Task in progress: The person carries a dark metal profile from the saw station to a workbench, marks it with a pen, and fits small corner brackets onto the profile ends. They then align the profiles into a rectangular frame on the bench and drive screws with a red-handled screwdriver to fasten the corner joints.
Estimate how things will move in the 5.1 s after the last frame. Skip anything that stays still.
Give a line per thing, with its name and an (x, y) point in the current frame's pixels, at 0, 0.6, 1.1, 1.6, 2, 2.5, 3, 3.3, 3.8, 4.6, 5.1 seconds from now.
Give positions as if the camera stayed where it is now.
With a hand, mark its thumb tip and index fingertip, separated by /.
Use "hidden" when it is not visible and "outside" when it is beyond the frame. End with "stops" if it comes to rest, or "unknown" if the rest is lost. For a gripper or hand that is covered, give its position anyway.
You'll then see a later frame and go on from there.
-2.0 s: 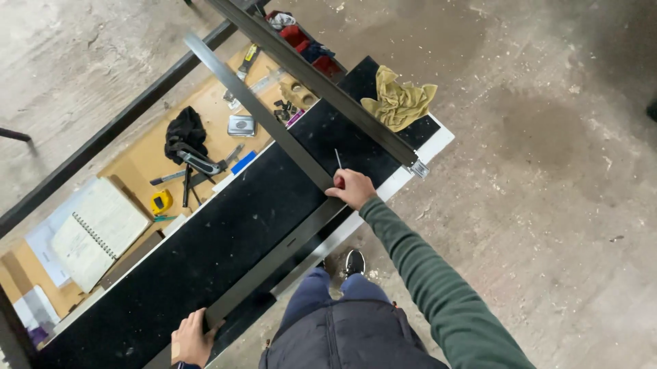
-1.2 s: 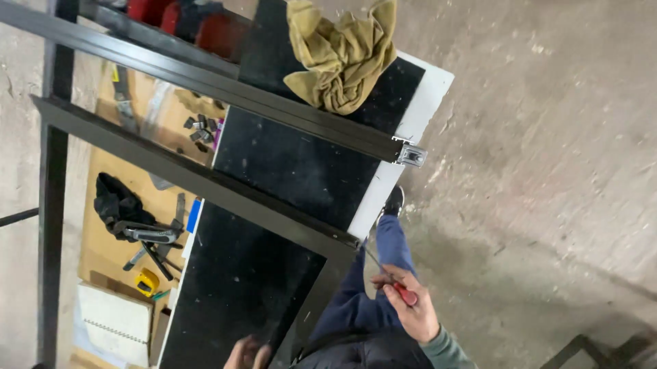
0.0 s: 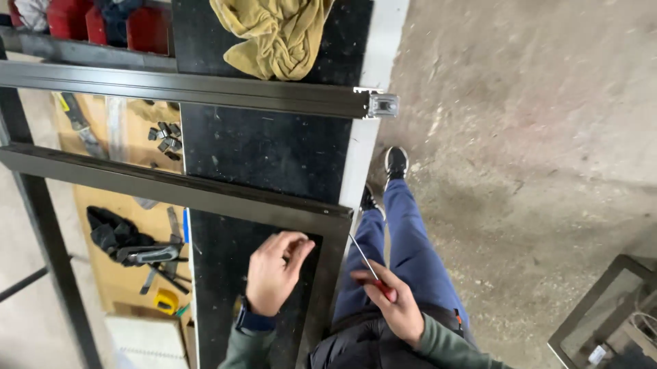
red-handled screwdriver: (377, 279) (382, 253) (378, 244) (382, 247) (370, 244) (382, 244) (379, 247) (377, 248) (374, 226) (385, 241) (385, 249)
L-shaped dark metal frame: (251, 206) (253, 174) (244, 171) (274, 171) (283, 160) (273, 153) (276, 159) (271, 167) (270, 173) (262, 163) (265, 162)
left hand: (315, 241)/(311, 231) (361, 196)/(364, 188) (319, 212)/(341, 178) (221, 169)/(232, 156) (240, 168)/(257, 130) (329, 192)/(351, 165) (365, 191)/(366, 180) (362, 192)/(363, 183) (358, 194)/(358, 183) (361, 194)/(367, 183) (366, 195)/(371, 184)
right hand: (367, 287)/(363, 261) (373, 250)/(368, 232) (373, 246)/(369, 230) (384, 238)/(378, 225) (375, 234)/(368, 221) (396, 229)/(378, 219) (391, 231)/(376, 224) (391, 229)/(373, 225) (381, 246)/(381, 218) (399, 246)/(388, 234) (370, 262)/(388, 229)

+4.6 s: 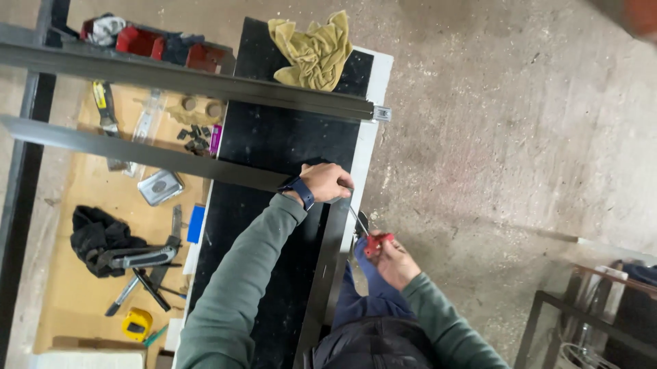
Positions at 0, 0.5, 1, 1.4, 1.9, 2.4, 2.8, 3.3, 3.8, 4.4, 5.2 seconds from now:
left hand: (348, 197)/(351, 189) (351, 197)/(354, 189) (352, 194)/(354, 188) (353, 195)/(356, 189) (353, 197)/(355, 191) (353, 197)/(356, 191) (354, 198)/(356, 193) (354, 201)/(356, 195) (354, 202)/(355, 194) (352, 204)/(355, 196) (308, 209)/(321, 184)
right hand: (385, 241)/(375, 233) (363, 258)/(374, 224) (394, 235)/(380, 239) (380, 254)/(387, 237) (383, 254)/(382, 238) (391, 242)/(380, 239) (394, 240)/(382, 257) (395, 249)/(383, 258) (372, 262)/(378, 241) (379, 259)/(379, 241) (378, 262)/(388, 235)

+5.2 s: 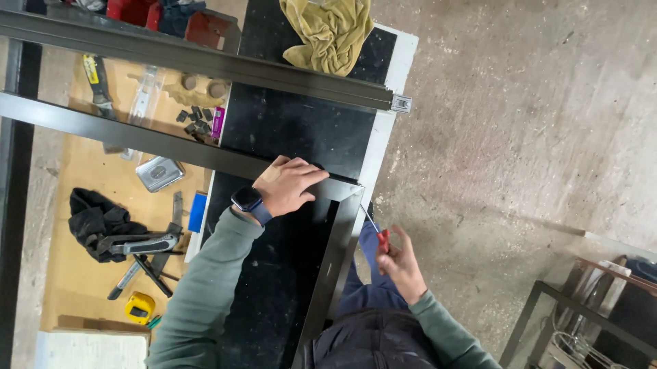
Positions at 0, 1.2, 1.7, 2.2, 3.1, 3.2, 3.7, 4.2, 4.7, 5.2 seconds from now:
red-handled screwdriver: (381, 236) (373, 234) (376, 239) (383, 243) (394, 252) (396, 261) (401, 268) (428, 232) (407, 189) (407, 185)
L-shaped dark metal frame: (246, 168) (264, 172) (264, 167) (268, 170) (275, 183) (277, 183) (268, 178) (264, 180) (267, 177) (267, 175)
left hand: (310, 201)/(325, 175) (331, 207)/(350, 183) (329, 204)/(349, 179) (334, 205)/(342, 178) (340, 213)/(348, 187) (341, 213)/(349, 187) (334, 209)/(329, 186) (330, 210)/(329, 187) (335, 206)/(333, 184) (334, 200)/(332, 183)
right hand: (380, 256)/(391, 227) (378, 251)/(373, 224) (381, 261)/(369, 222) (397, 242)/(382, 236) (397, 271)/(382, 236) (403, 251)/(389, 240) (396, 273)/(389, 255) (429, 242)/(421, 228) (397, 197)/(393, 197) (395, 192)/(403, 187)

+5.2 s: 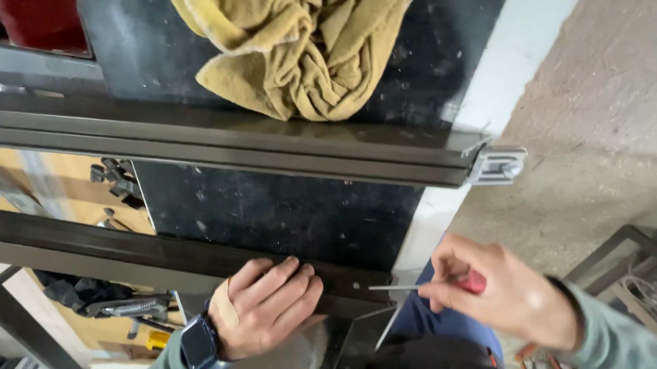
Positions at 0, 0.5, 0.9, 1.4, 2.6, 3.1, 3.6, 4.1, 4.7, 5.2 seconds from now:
red-handled screwdriver: (452, 284) (471, 258) (395, 325) (400, 328) (404, 338) (401, 338) (398, 325) (453, 313) (438, 297) (427, 279)
L-shaped dark metal frame: (200, 271) (195, 266) (203, 252) (200, 271) (198, 268) (201, 267) (191, 270) (195, 287) (205, 283) (199, 277)
left hand: (318, 305)/(317, 279) (315, 306)/(312, 273) (323, 290)/(310, 257) (317, 295)/(301, 261) (319, 303)/(305, 268) (326, 306)/(314, 269) (323, 313)/(309, 277) (315, 330)/(313, 303) (314, 313)/(312, 290) (311, 312)/(311, 286)
right hand: (428, 293)/(443, 283) (448, 260)/(453, 260) (396, 332)/(385, 306) (403, 321)/(388, 303) (430, 324)/(408, 317) outside/(386, 344) (389, 342)/(385, 327) (443, 324)/(421, 307) (426, 310)/(415, 307) (410, 282)/(412, 278)

